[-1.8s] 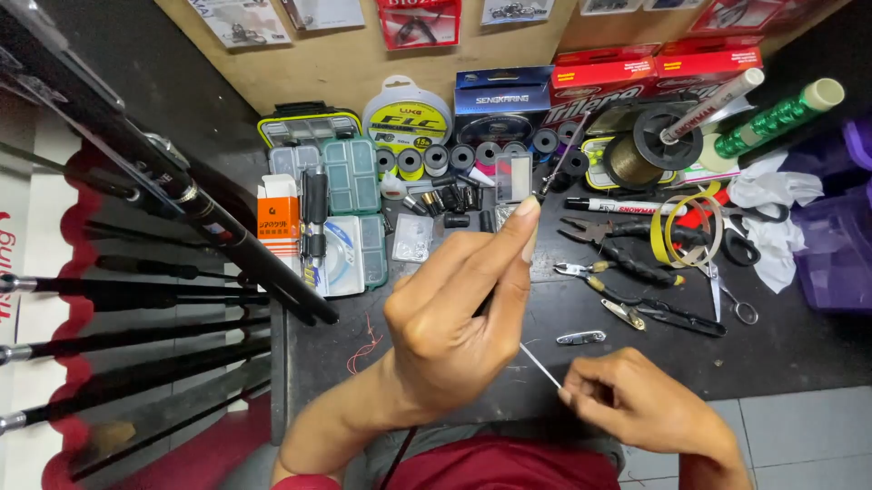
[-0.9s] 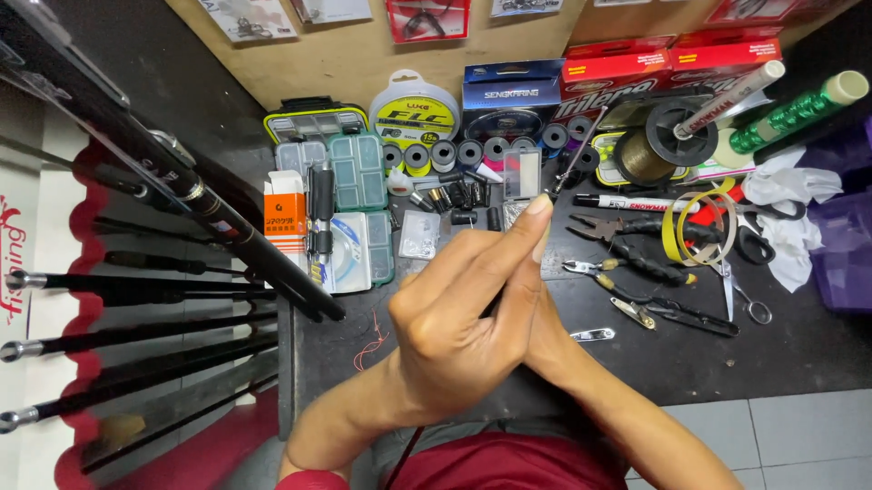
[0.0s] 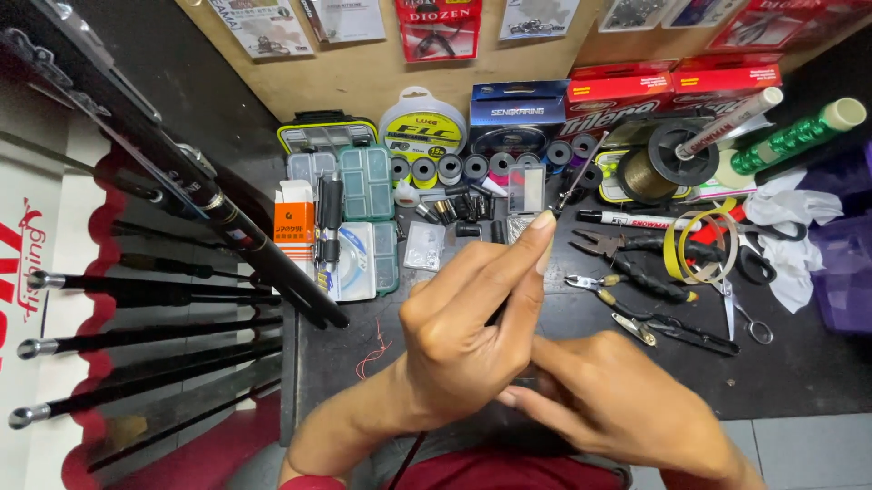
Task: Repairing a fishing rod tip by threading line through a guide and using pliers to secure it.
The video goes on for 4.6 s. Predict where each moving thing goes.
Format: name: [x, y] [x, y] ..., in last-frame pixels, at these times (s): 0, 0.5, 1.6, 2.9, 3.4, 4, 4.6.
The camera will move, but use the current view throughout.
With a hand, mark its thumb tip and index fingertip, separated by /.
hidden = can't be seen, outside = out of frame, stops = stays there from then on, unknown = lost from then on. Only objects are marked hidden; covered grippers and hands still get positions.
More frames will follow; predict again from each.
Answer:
left hand: [530, 257]/[543, 223] [544, 258]/[554, 222] [539, 242]/[544, 206] [545, 240]/[550, 207] [547, 240]/[553, 207] [549, 240]/[548, 201] [547, 249]/[538, 221]
right hand: [506, 401]/[532, 385] [632, 200]/[592, 161] [595, 233]/[568, 237] [608, 232]/[599, 243] [605, 226]/[596, 234] stops

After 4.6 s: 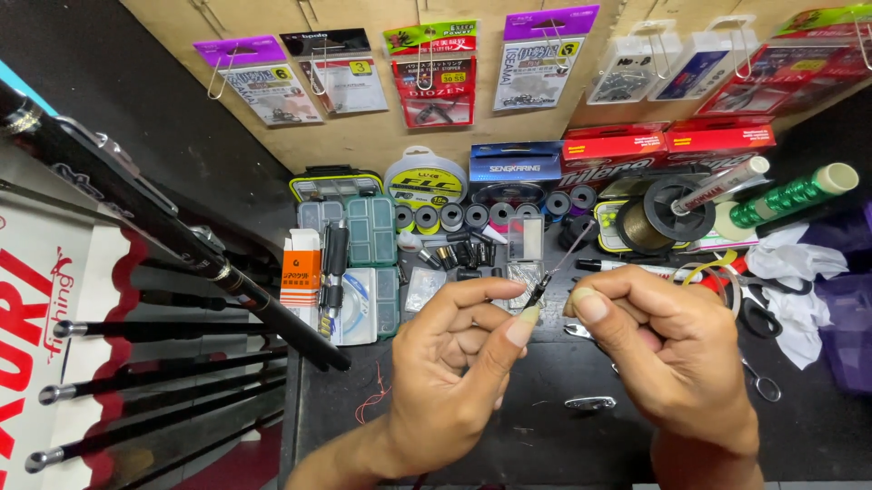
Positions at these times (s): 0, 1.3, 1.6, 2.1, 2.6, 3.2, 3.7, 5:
left hand: [525, 327]/[520, 296] [529, 333]/[528, 323] [531, 328]/[523, 319] [536, 329]/[528, 283] [537, 327]/[529, 283] [535, 322]/[528, 285] [530, 325]/[526, 285] [529, 335]/[544, 289]
right hand: [586, 299]/[576, 312] [587, 307]/[579, 316] [587, 309]/[576, 283] [578, 323]/[544, 308] [587, 336]/[553, 271] [602, 320]/[566, 253] [592, 302]/[593, 265] [585, 309]/[560, 252]

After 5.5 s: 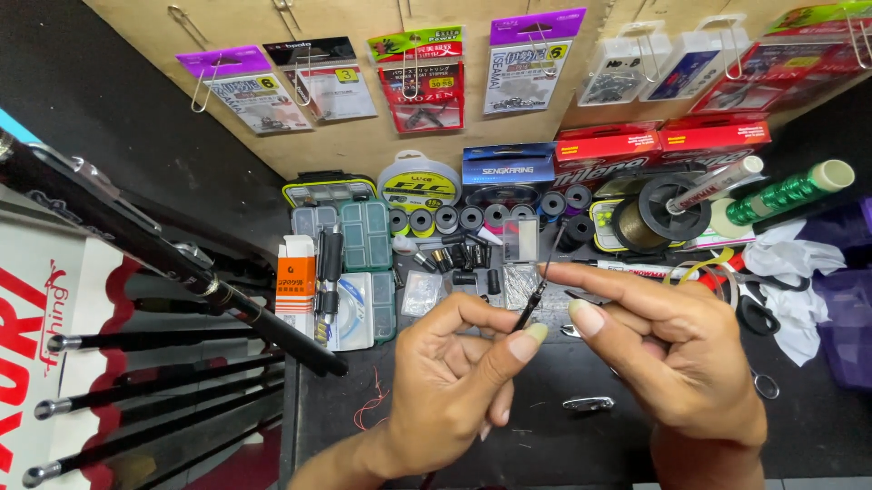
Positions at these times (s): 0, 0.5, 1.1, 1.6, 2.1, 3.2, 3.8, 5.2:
left hand: [530, 342]/[513, 332] [546, 351]/[537, 322] [525, 340]/[528, 330] [536, 342]/[521, 321] [524, 338]/[531, 324] [521, 323]/[516, 294] [525, 327]/[523, 295] [522, 331]/[537, 290]
right hand: [577, 318]/[551, 264] [578, 316]/[551, 262] [577, 316]/[552, 270] [580, 314]/[552, 274] [578, 313]/[554, 273] [580, 309]/[549, 268] [583, 311]/[551, 272] [574, 308]/[551, 245]

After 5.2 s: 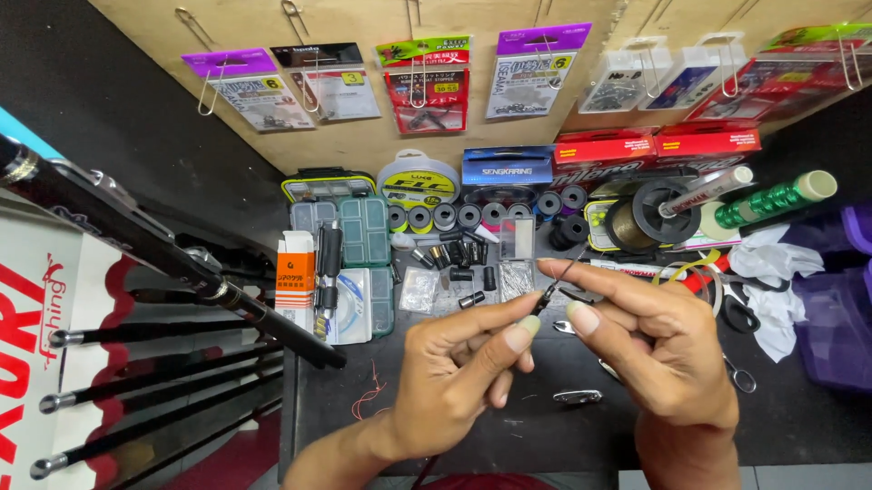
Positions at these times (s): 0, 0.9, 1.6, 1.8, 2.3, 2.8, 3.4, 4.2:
thin black fishing rod tip section: [540, 306] [543, 299] [545, 330] [541, 353] [541, 404] [541, 419] [549, 442] [535, 415]
fine dark wrapping thread: hidden hidden hidden hidden [564, 363] [576, 409] [583, 416] [600, 416]
left hand: [521, 337]/[536, 297] [537, 326]/[529, 297] [534, 355]/[539, 334] [529, 381]/[534, 362] [529, 428]/[536, 415] [523, 446]/[530, 434] [535, 465]/[541, 453] [511, 438]/[527, 429]
right hand: [572, 317]/[551, 255] [569, 312]/[552, 254] [608, 279]/[603, 256] [591, 346]/[559, 267] [590, 324]/[592, 336] [638, 423]/[629, 416] [648, 423]/[637, 416] [702, 437]/[681, 414]

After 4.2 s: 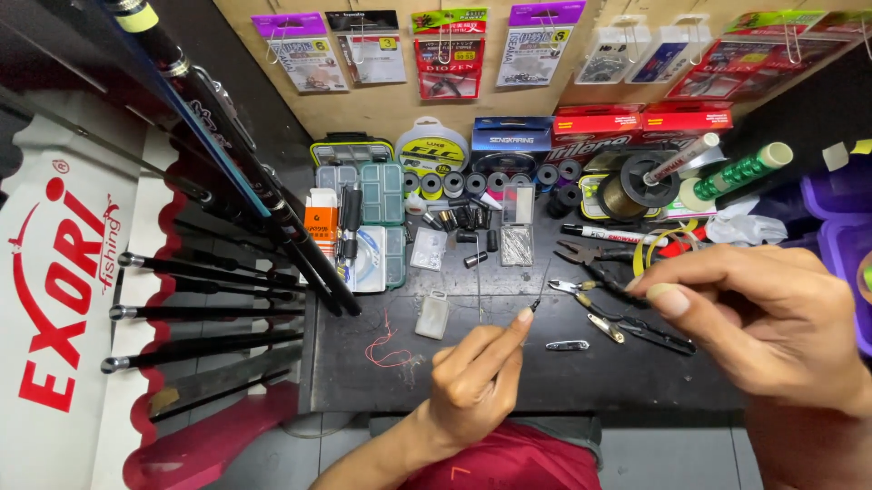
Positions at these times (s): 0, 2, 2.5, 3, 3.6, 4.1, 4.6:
thin black fishing rod tip section: [531, 309] [509, 288] [513, 290] [528, 308] [520, 302] [520, 296] [522, 294]
fine dark wrapping thread: [583, 298] hidden hidden [590, 315] [538, 320] [544, 324] [551, 320]
left hand: [511, 333]/[525, 314] [501, 318]/[501, 292] [506, 319]/[506, 296] [518, 334]/[522, 312] [510, 332]/[512, 309] [510, 327]/[513, 303] [513, 324]/[516, 301]

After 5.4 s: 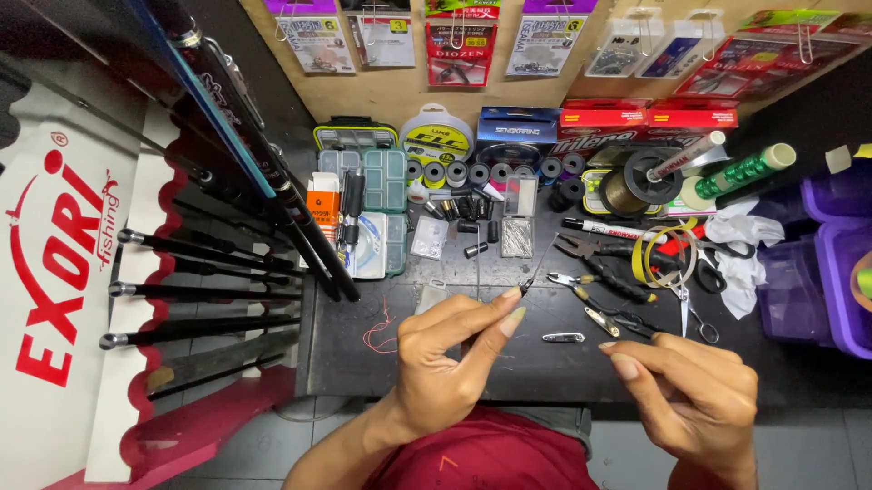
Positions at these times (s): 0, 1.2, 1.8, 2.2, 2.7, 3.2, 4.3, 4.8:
thin black fishing rod tip section: [522, 290] [528, 286] [523, 286] [517, 299] [513, 305] [524, 310] [524, 317] [520, 320]
fine dark wrapping thread: [564, 317] [597, 335] [584, 325] [581, 321] [581, 317] [589, 319] [584, 326] [580, 327]
left hand: [514, 320]/[516, 296] [519, 316]/[522, 289] [513, 316]/[516, 288] [505, 327]/[516, 294] [520, 333]/[498, 326] [518, 336]/[512, 339] [508, 339]/[525, 340] [522, 353]/[511, 335]
right hand: [623, 351]/[612, 350] [673, 371]/[670, 372] [647, 364]/[649, 362] [653, 351]/[651, 346] [651, 348]/[655, 338] [655, 346]/[657, 337] [641, 351]/[644, 343] [636, 352]/[640, 341]

